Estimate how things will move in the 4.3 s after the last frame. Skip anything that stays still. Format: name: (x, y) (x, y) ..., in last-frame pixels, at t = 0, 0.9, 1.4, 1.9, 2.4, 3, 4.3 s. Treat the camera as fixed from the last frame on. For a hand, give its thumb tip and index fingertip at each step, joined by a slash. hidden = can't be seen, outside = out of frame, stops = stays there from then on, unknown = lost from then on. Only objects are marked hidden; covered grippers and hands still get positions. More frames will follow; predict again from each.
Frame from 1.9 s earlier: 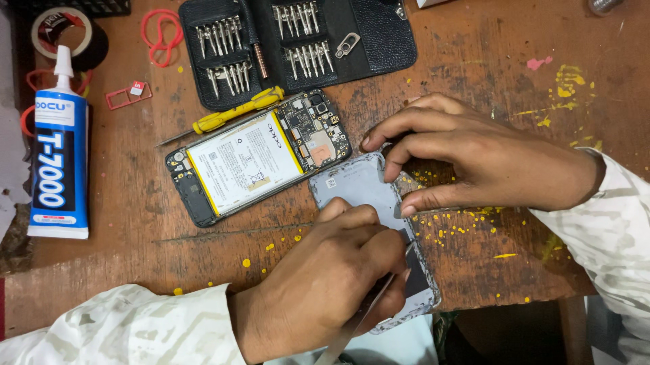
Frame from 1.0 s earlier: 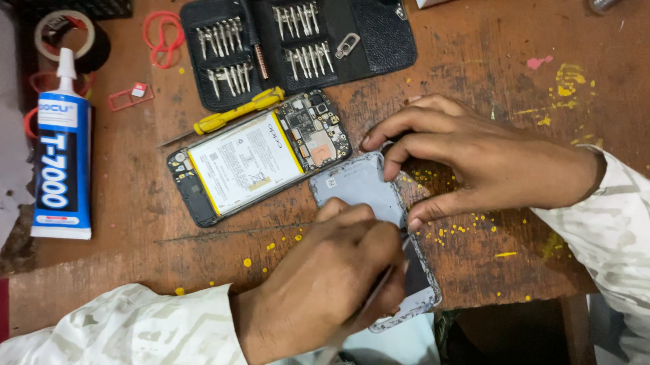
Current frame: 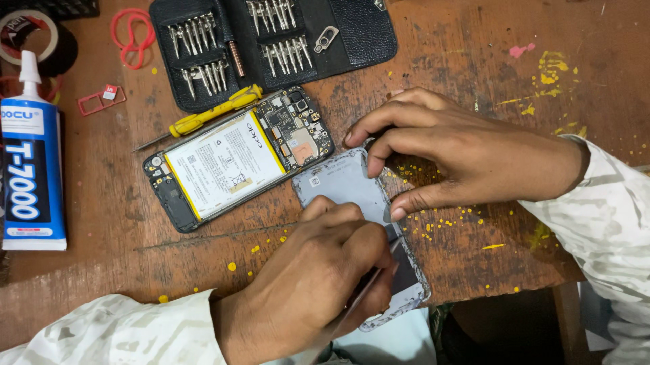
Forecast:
left hand: (385, 283)/(380, 271) (390, 285)/(385, 271) (387, 282)/(385, 271) (384, 279)/(381, 265) (384, 280)/(379, 262) (382, 276)/(379, 264) (383, 270)/(378, 257)
right hand: (399, 223)/(381, 180) (400, 224)/(379, 179) (402, 224)/(380, 179) (401, 223)/(383, 178) (402, 224)/(377, 176) (398, 219)/(379, 177) (394, 209)/(384, 177)

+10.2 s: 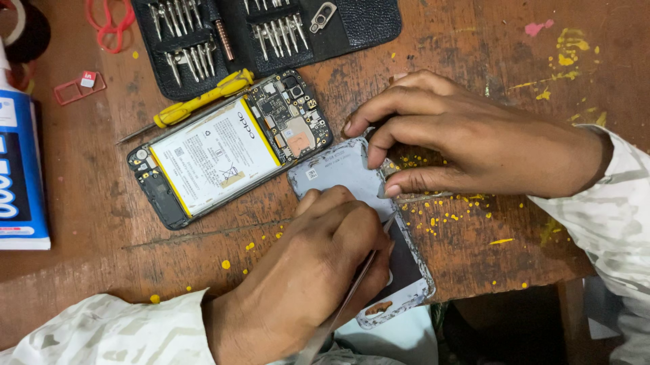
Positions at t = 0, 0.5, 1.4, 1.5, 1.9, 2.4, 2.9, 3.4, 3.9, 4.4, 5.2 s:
metal tweezers: (349, 291) (351, 299) (351, 310) (351, 303) (368, 291) (359, 308) (337, 320) (312, 307) (292, 307) (346, 307) (362, 293)
grey phone back cover: (363, 232) (363, 233) (361, 236) (360, 235) (364, 243) (364, 236) (360, 255) (360, 253) (369, 254) (372, 238) (376, 237)
left hand: (384, 266)/(380, 252) (390, 267)/(385, 253) (397, 284)/(374, 276) (395, 280)/(374, 271) (396, 281)/(386, 257) (392, 283)/(384, 262) (369, 319)/(366, 296) (343, 316)/(333, 300) (338, 306)/(329, 287) (394, 276)/(379, 272) (401, 264)/(395, 250)
right hand: (397, 203)/(383, 170) (396, 204)/(380, 166) (392, 203)/(379, 171) (397, 200)/(383, 168) (416, 215)/(388, 179) (401, 214)/(379, 159) (388, 208)/(352, 199) (396, 202)/(375, 197) (373, 201)/(337, 148) (370, 172)/(355, 134) (396, 194)/(343, 141)

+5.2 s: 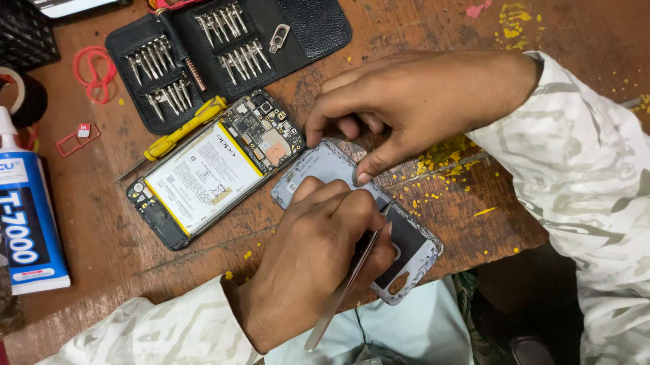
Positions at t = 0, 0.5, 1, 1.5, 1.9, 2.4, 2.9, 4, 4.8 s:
left hand: (385, 244)/(375, 231) (382, 243)/(369, 224) (383, 243)/(371, 227) (382, 248)/(373, 233) (380, 244)/(368, 222) (377, 242)/(365, 219) (377, 242)/(367, 222) (381, 240)/(368, 225) (383, 245)/(376, 227)

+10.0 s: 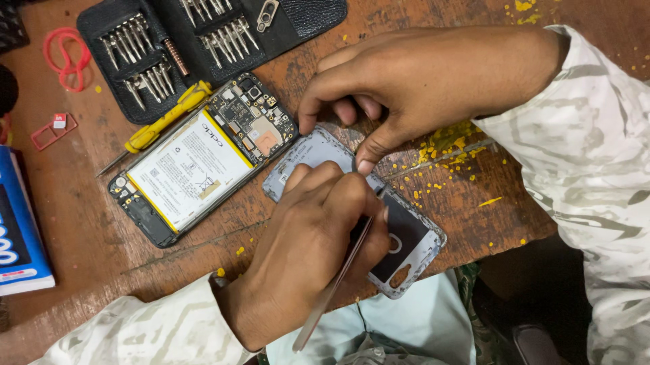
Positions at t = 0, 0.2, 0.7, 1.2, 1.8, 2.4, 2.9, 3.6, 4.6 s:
left hand: (382, 229)/(373, 210) (385, 240)/(377, 227) (383, 239)/(375, 226) (384, 237)/(373, 219) (386, 235)/(375, 217) (384, 237)/(373, 219) (385, 236)/(374, 221) (386, 238)/(377, 224) (380, 233)/(363, 220)
right hand: (367, 171)/(314, 129) (366, 171)/(312, 132) (367, 169)/(314, 128) (368, 172)/(312, 129) (367, 172)/(313, 129) (368, 171)/(313, 129) (369, 174)/(315, 128) (368, 173)/(318, 129) (411, 187)/(428, 174)

